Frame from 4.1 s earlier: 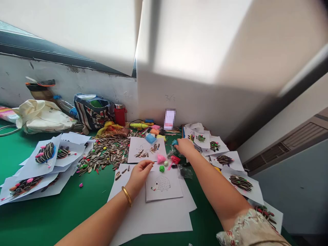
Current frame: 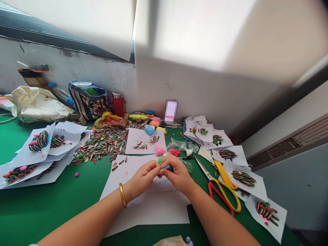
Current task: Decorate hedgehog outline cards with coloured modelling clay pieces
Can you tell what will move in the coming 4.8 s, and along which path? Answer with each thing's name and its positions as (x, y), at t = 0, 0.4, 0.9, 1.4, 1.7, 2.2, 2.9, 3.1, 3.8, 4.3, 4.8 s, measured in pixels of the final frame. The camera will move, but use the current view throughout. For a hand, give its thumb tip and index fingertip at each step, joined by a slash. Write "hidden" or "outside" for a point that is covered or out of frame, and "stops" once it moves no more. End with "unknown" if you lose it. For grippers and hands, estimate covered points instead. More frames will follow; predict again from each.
left hand: (161, 167)/(160, 174) (157, 160)/(156, 167) (157, 161)/(155, 169) (158, 163)/(157, 171) (158, 162)/(157, 170) (159, 166)/(158, 172) (156, 162)/(155, 171) (156, 162)/(155, 171) (156, 162)/(156, 170) (154, 163)/(159, 159) (156, 166)/(161, 161)
right hand: (160, 171)/(163, 170) (160, 172)/(161, 152) (159, 170)/(155, 158) (161, 167)/(156, 158) (164, 164)/(161, 157) (165, 165)/(164, 170) (160, 172)/(156, 158) (159, 171)/(155, 160) (160, 170)/(158, 161) stops

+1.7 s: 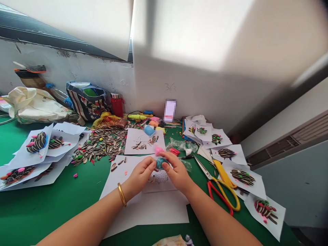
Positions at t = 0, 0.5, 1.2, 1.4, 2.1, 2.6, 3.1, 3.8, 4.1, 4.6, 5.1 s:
left hand: (157, 162)/(156, 170) (158, 166)/(157, 172) (156, 163)/(155, 171) (156, 162)/(155, 171) (155, 162)/(155, 170) (154, 163)/(159, 159) (155, 166)/(160, 161) stops
right hand: (163, 164)/(160, 157) (164, 165)/(163, 170) (159, 172)/(155, 158) (159, 171)/(154, 160) (159, 170)/(157, 161) (159, 168)/(159, 158) (159, 169)/(158, 159) (159, 169)/(156, 161) (159, 169)/(156, 160) (161, 167)/(158, 163) (159, 172)/(158, 163)

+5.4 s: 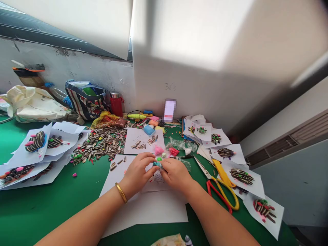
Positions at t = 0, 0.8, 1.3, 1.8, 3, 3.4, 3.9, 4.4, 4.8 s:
small piece of blue clay: hidden hidden (155, 162) (156, 163) (143, 151) (145, 153) (143, 155) stops
left hand: (157, 166)/(157, 163) (156, 161)/(151, 165) (157, 166)/(158, 159) (155, 161)/(158, 157) (145, 152)/(143, 146) (143, 149)/(147, 146) (149, 154)/(150, 153) (149, 156)/(152, 155) (150, 157)/(152, 155)
right hand: (161, 169)/(160, 169) (159, 168)/(156, 165) (158, 170)/(159, 167) (157, 172)/(159, 171) (156, 173)/(155, 162) (157, 171)/(155, 161) (156, 172)/(154, 162) (156, 173)/(154, 162) (158, 170)/(155, 157)

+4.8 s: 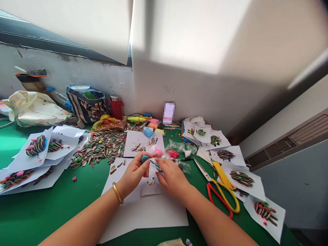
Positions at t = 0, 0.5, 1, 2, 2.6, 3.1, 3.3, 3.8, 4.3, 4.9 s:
small piece of blue clay: (145, 159) (147, 160) (147, 161) (150, 164) (149, 164) (151, 165) (149, 164) (150, 167) (148, 164) (149, 164)
left hand: (150, 160)/(151, 158) (149, 159)/(153, 160) (149, 158)/(153, 159) (154, 166)/(159, 158) (154, 167)/(157, 160) (155, 169)/(157, 161) (153, 167)/(156, 160) (153, 168)/(157, 164) (152, 167)/(153, 162) (152, 165)/(155, 160)
right hand: (158, 173)/(155, 160) (157, 173)/(155, 161) (158, 173)/(150, 160) (158, 174)/(155, 162) (160, 170)/(158, 156) (161, 170)/(158, 157) (162, 169)/(158, 156) stops

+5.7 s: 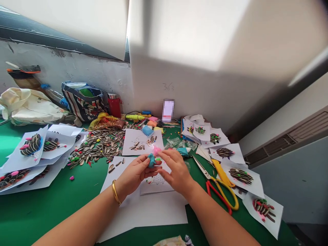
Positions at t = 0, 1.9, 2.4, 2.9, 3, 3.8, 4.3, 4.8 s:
small piece of blue clay: (152, 160) hidden hidden hidden (143, 172) (138, 157) hidden hidden
left hand: (152, 159)/(156, 158) (138, 159)/(152, 154) (138, 155)/(153, 149) (137, 152)/(157, 153) (138, 152)/(159, 154) (139, 153)/(140, 150) (144, 155)/(144, 153) (146, 155)/(144, 154)
right hand: (159, 169)/(158, 153) (129, 227)/(125, 182) (130, 221)/(128, 179) (131, 212)/(132, 171) (138, 196)/(141, 163) (175, 181)/(171, 173) (170, 180)/(168, 170) (177, 172)/(177, 165)

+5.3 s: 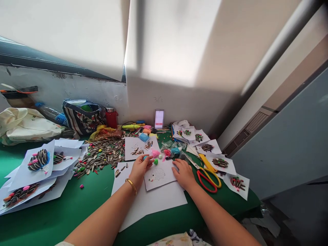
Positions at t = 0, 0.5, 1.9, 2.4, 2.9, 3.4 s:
small piece of blue clay: (145, 159) (147, 159) (152, 165) (154, 166) (149, 163) (152, 165)
left hand: (151, 155)/(149, 156) (154, 158)/(150, 154) (156, 164)/(155, 164) (153, 163)/(151, 167) (153, 163)/(150, 160) (151, 161)/(150, 160)
right hand: (174, 167)/(173, 162) (174, 167)/(173, 163) (151, 173)/(146, 164) (153, 167)/(152, 167) (152, 168)/(152, 160) (153, 167)/(151, 163)

